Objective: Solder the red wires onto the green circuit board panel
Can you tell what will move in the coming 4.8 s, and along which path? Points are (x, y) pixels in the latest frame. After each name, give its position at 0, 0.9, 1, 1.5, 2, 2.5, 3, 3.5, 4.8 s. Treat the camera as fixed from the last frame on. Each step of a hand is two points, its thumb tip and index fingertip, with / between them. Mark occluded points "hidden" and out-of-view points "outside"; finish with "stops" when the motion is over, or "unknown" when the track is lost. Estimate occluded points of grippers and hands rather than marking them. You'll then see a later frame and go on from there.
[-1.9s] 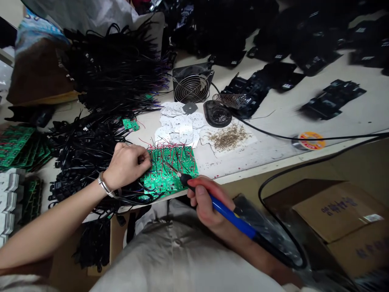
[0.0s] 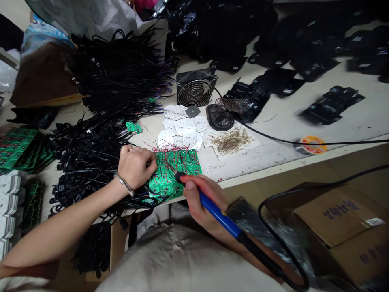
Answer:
blue soldering iron: (210, 207) (185, 177) (185, 176) (197, 166) (196, 176) (212, 197) (221, 196) (221, 199) (200, 196)
right hand: (188, 181)/(181, 181) (172, 166)/(169, 158) (174, 162)/(170, 154) (181, 154)/(181, 148) (183, 166)/(183, 157) (192, 177)/(185, 177) (201, 176)/(196, 170) (198, 177)/(192, 176) (180, 175)/(176, 176)

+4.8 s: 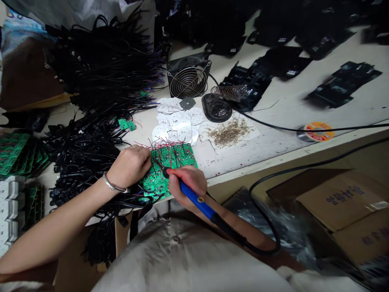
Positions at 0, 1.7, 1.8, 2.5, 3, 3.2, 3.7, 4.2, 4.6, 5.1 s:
blue soldering iron: (192, 195) (202, 195) (202, 195) (206, 194) (202, 189) (200, 190) (200, 192) (206, 192) (240, 175) (232, 175)
right hand: (171, 174)/(167, 175) (182, 174)/(176, 174) (183, 173)/(176, 174) (184, 171)/(177, 172) (182, 170)/(176, 174) (180, 171)/(174, 175) (179, 172)/(173, 176) (184, 173)/(178, 173) (231, 160)/(233, 153) (221, 164)/(226, 156)

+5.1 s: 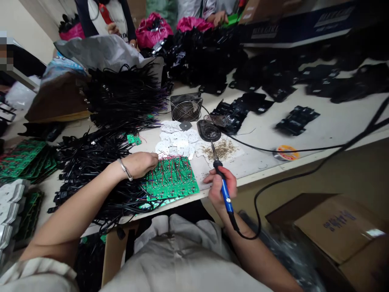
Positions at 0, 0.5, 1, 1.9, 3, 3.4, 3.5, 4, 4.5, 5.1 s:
blue soldering iron: (224, 185) (214, 188) (211, 188) (216, 189) (221, 191) (188, 207) (183, 204) (184, 211) (241, 252) (255, 257)
black power cord: hidden hidden hidden hidden (121, 202) (116, 200) (116, 200) (120, 199) (112, 198) (132, 197)
left hand: (154, 166)/(151, 172) (154, 166)/(151, 171) (151, 165)/(151, 170) (160, 127)/(159, 121) (131, 171)/(129, 173) (154, 191)/(155, 194) (155, 194)/(157, 197) (155, 196)/(156, 200) (149, 190)/(148, 195) (168, 194)/(168, 200)
right hand: (215, 175)/(218, 168) (207, 177)/(209, 171) (205, 177)/(206, 171) (209, 177)/(210, 172) (212, 181)/(213, 174) (174, 197)/(170, 193) (166, 194)/(163, 191) (171, 197)/(167, 195) (222, 231)/(215, 212) (218, 221)/(219, 215)

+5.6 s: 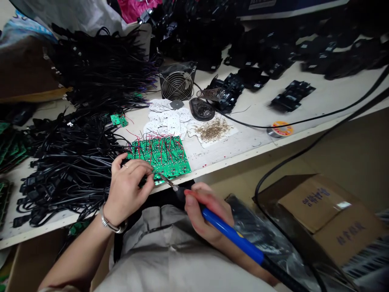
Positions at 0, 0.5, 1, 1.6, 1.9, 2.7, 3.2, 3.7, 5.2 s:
blue soldering iron: (220, 225) (218, 228) (212, 232) (228, 232) (230, 233) (230, 233) (230, 237) (219, 237) (241, 230)
right hand: (189, 196)/(185, 197) (185, 197)/(182, 199) (183, 199)/(179, 198) (194, 199)/(191, 196) (195, 199)/(191, 196) (196, 201)/(194, 199) (194, 202)/(191, 201) (186, 205)/(182, 203) (205, 196)/(202, 192)

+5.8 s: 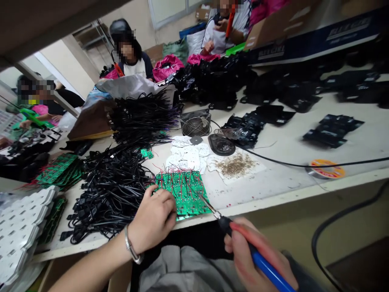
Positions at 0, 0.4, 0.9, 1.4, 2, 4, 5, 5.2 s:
blue soldering iron: (260, 261) (279, 252) (293, 267) (314, 275) (277, 260) (253, 235) (244, 238) (241, 236)
black power cord: hidden hidden (147, 123) (142, 121) hidden (142, 169) (155, 160) (154, 159)
left hand: (172, 213)/(173, 216) (168, 136)/(165, 135) (163, 133)/(162, 133) (161, 110)/(158, 116) unknown
right hand: (231, 232)/(228, 226) (247, 222)/(245, 217) (250, 222)/(247, 217) (263, 226)/(264, 220) (241, 223)/(237, 216) (226, 205)/(228, 201) (214, 210)/(216, 201) (212, 211)/(212, 202)

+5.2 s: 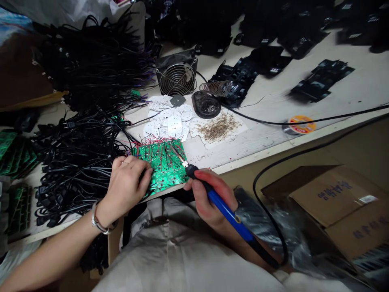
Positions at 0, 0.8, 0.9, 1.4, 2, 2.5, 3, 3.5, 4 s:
blue soldering iron: (220, 204) (208, 219) (206, 222) (211, 218) (217, 213) (217, 213) (217, 208) (215, 196) (214, 190)
right hand: (192, 182)/(193, 175) (182, 192)/(179, 191) (180, 193)/(177, 193) (186, 191)/(181, 188) (189, 188)/(187, 183) (189, 187)/(186, 185) (188, 185)/(186, 182) (186, 176)/(182, 178) (181, 174)/(179, 178)

